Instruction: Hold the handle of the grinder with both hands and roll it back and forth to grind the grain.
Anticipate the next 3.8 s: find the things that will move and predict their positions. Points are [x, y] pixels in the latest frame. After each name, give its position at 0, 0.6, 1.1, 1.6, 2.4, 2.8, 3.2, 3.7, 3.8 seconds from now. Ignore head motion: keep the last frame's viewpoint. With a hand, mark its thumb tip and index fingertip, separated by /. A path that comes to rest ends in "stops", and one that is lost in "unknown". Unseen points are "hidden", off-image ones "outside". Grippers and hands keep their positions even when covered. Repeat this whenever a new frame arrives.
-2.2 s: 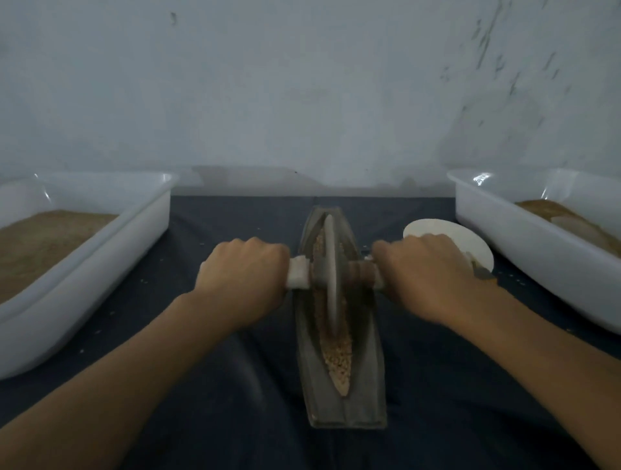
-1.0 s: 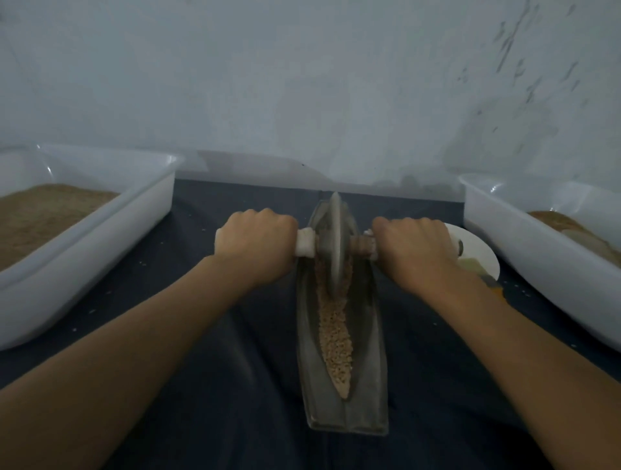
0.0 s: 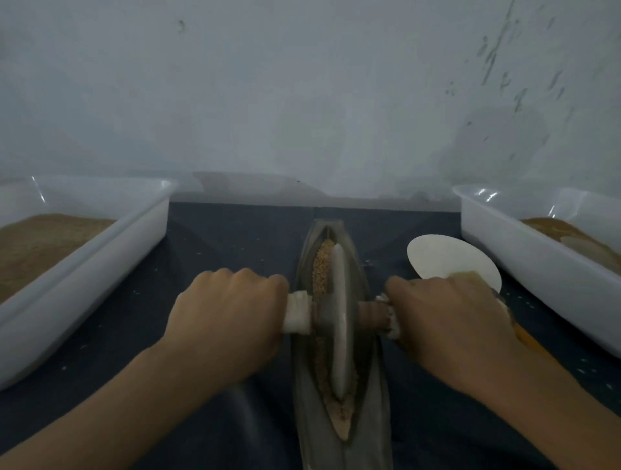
metal grinding wheel with wooden handle: [340, 316] [342, 324] [334, 281] [333, 258] [333, 274] [333, 313] [326, 272] [331, 261] [329, 264]
left hand: [268, 327]/[262, 312] [250, 357]/[259, 318] [282, 280]/[277, 268] [281, 255]/[278, 247] [274, 271]/[265, 263] [250, 335]/[250, 315] [276, 274]/[267, 269] [285, 262]/[278, 255] [284, 265]/[276, 259]
right hand: [396, 327]/[405, 311] [418, 354]/[412, 329] [382, 283]/[382, 273] [386, 260]/[385, 249] [386, 271]/[397, 265] [423, 349]/[428, 322] [390, 268]/[390, 259] [382, 264]/[386, 258] [382, 264]/[385, 256]

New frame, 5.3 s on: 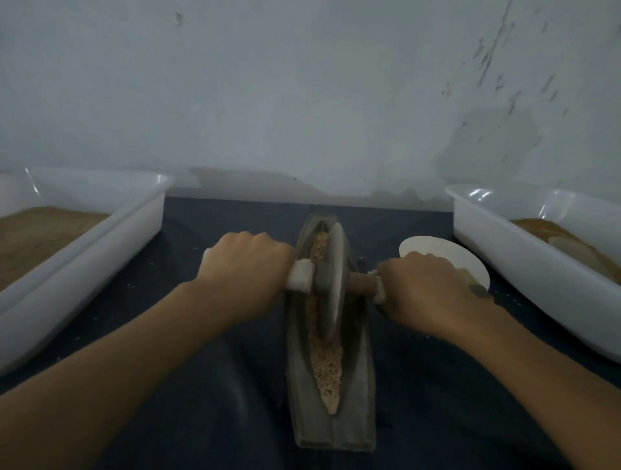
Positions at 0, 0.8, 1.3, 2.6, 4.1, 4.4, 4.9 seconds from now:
metal grinding wheel with wooden handle: [334, 281] [328, 295] [330, 257] [326, 249] [335, 257] [328, 303] [329, 298]
left hand: [276, 276]/[276, 266] [260, 298]/[263, 285] [272, 251]/[275, 246] [274, 246]/[274, 239] [281, 245]/[287, 233] [239, 343]/[256, 305] [260, 321]/[267, 291]
right hand: [374, 293]/[392, 292] [391, 307]/[406, 306] [370, 263]/[381, 262] [369, 254]/[374, 248] [368, 264]/[382, 262] [391, 320]/[393, 304] [386, 308]/[391, 300]

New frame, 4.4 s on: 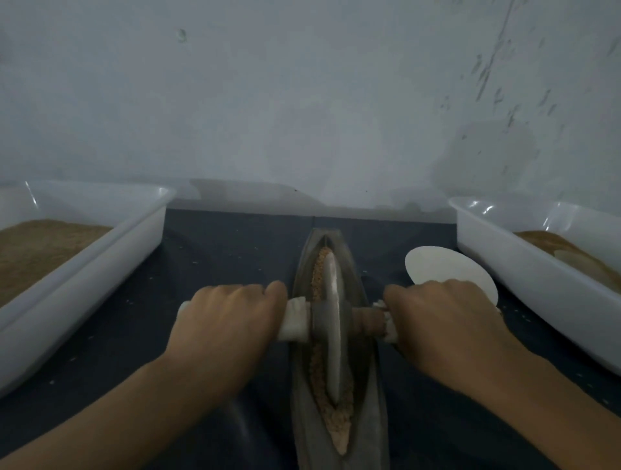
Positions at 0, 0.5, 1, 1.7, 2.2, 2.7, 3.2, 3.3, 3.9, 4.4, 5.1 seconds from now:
metal grinding wheel with wooden handle: [334, 322] [335, 316] [340, 271] [331, 266] [333, 294] [351, 332] [338, 287] [344, 318] [337, 291] [333, 268] [333, 266]
left hand: [242, 364]/[260, 325] [263, 340]/[272, 310] [285, 258]/[289, 250] [283, 264]/[283, 255] [277, 296]/[276, 285] [256, 355]/[271, 321] [284, 281]/[287, 267] [275, 320]/[283, 298] [279, 290]/[280, 277] [276, 266]/[281, 258] [282, 262]/[284, 254]
right hand: [398, 340]/[401, 322] [394, 327]/[399, 318] [374, 276]/[387, 273] [375, 270]/[378, 262] [385, 294]/[390, 289] [402, 348]/[419, 343] [382, 296]/[391, 294] [391, 333]/[406, 327] [381, 298]/[397, 294] [375, 272]/[378, 265] [375, 270]/[376, 263]

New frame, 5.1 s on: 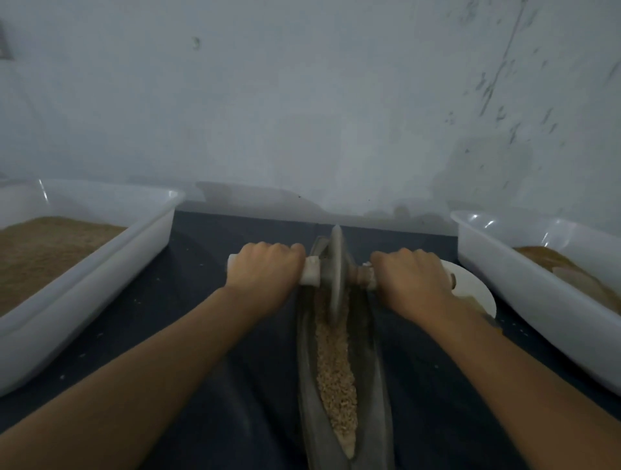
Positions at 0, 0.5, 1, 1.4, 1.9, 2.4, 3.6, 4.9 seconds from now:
metal grinding wheel with wooden handle: [337, 273] [339, 300] [346, 343] [330, 276] [344, 305] [341, 340] [336, 291] [339, 284]
left hand: [288, 268]/[291, 260] [279, 296]/[283, 287] [244, 366]/[268, 334] [283, 272]/[283, 268] [281, 296]/[284, 292] [250, 367]/[271, 333] [286, 282]/[288, 274] [286, 273]/[289, 265]
right hand: [378, 279]/[379, 273] [384, 301]/[390, 298] [418, 370]/[423, 352] [374, 280]/[378, 272] [386, 313]/[399, 310] [413, 364]/[421, 349] [381, 294]/[390, 293] [377, 291]/[384, 287]

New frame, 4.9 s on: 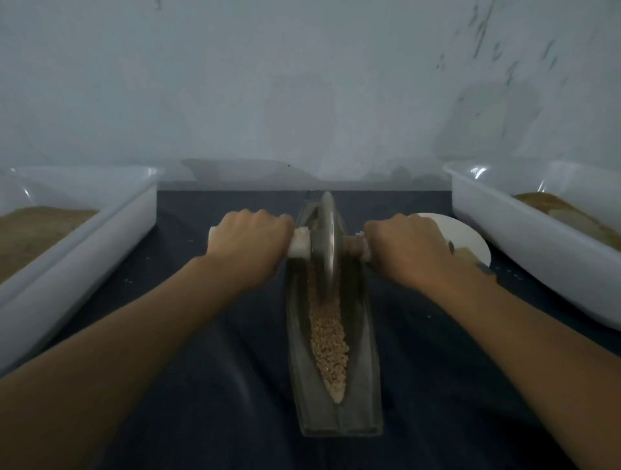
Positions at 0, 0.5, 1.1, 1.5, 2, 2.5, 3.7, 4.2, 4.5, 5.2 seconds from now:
metal grinding wheel with wooden handle: [328, 245] [323, 242] [327, 257] [330, 292] [330, 249] [324, 245] [327, 272] [337, 301] [329, 246] [324, 242]
left hand: [274, 240]/[275, 230] [270, 244]/[269, 238] [264, 259]/[268, 252] [252, 314]/[262, 289] [276, 244]/[275, 236] [273, 247]/[270, 243] [265, 278]/[266, 268] [243, 329]/[257, 291] [277, 245]/[275, 236] [275, 243]/[273, 237]
right hand: [368, 249]/[374, 245] [368, 241]/[372, 234] [375, 258]/[381, 251] [395, 306]/[399, 289] [368, 252]/[376, 246] [369, 244]/[375, 238] [378, 270]/[385, 263] [403, 321]/[407, 302] [365, 248]/[375, 245] [370, 241]/[371, 238]

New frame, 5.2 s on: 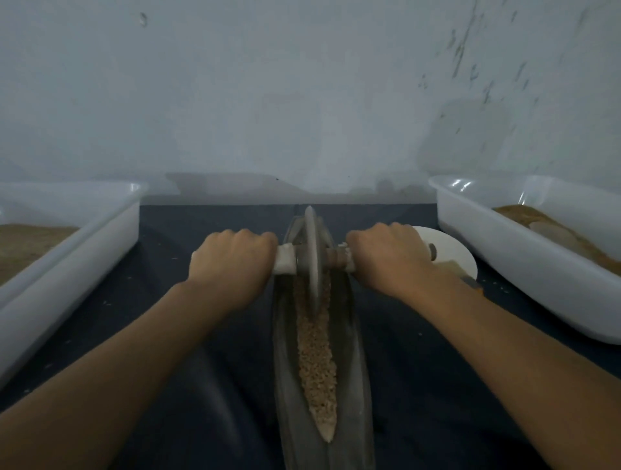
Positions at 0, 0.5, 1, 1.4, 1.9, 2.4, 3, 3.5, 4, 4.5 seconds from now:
metal grinding wheel with wooden handle: [312, 259] [317, 282] [321, 322] [307, 263] [319, 286] [320, 326] [318, 301] [310, 259] [316, 291] [323, 311]
left hand: [263, 259]/[260, 254] [258, 284]/[256, 277] [229, 367]/[248, 318] [264, 261]/[260, 255] [260, 286]/[260, 277] [263, 333]/[256, 313] [254, 311]/[254, 292] [257, 264]/[255, 256] [244, 309]/[245, 289] [214, 346]/[234, 308]
right hand: [359, 256]/[360, 253] [364, 281]/[375, 281] [377, 332]/[384, 313] [353, 260]/[355, 252] [361, 287]/[370, 281] [366, 318]/[382, 309] [371, 312]/[368, 294] [360, 254]/[356, 246] [378, 297]/[380, 282] [406, 338]/[404, 314]

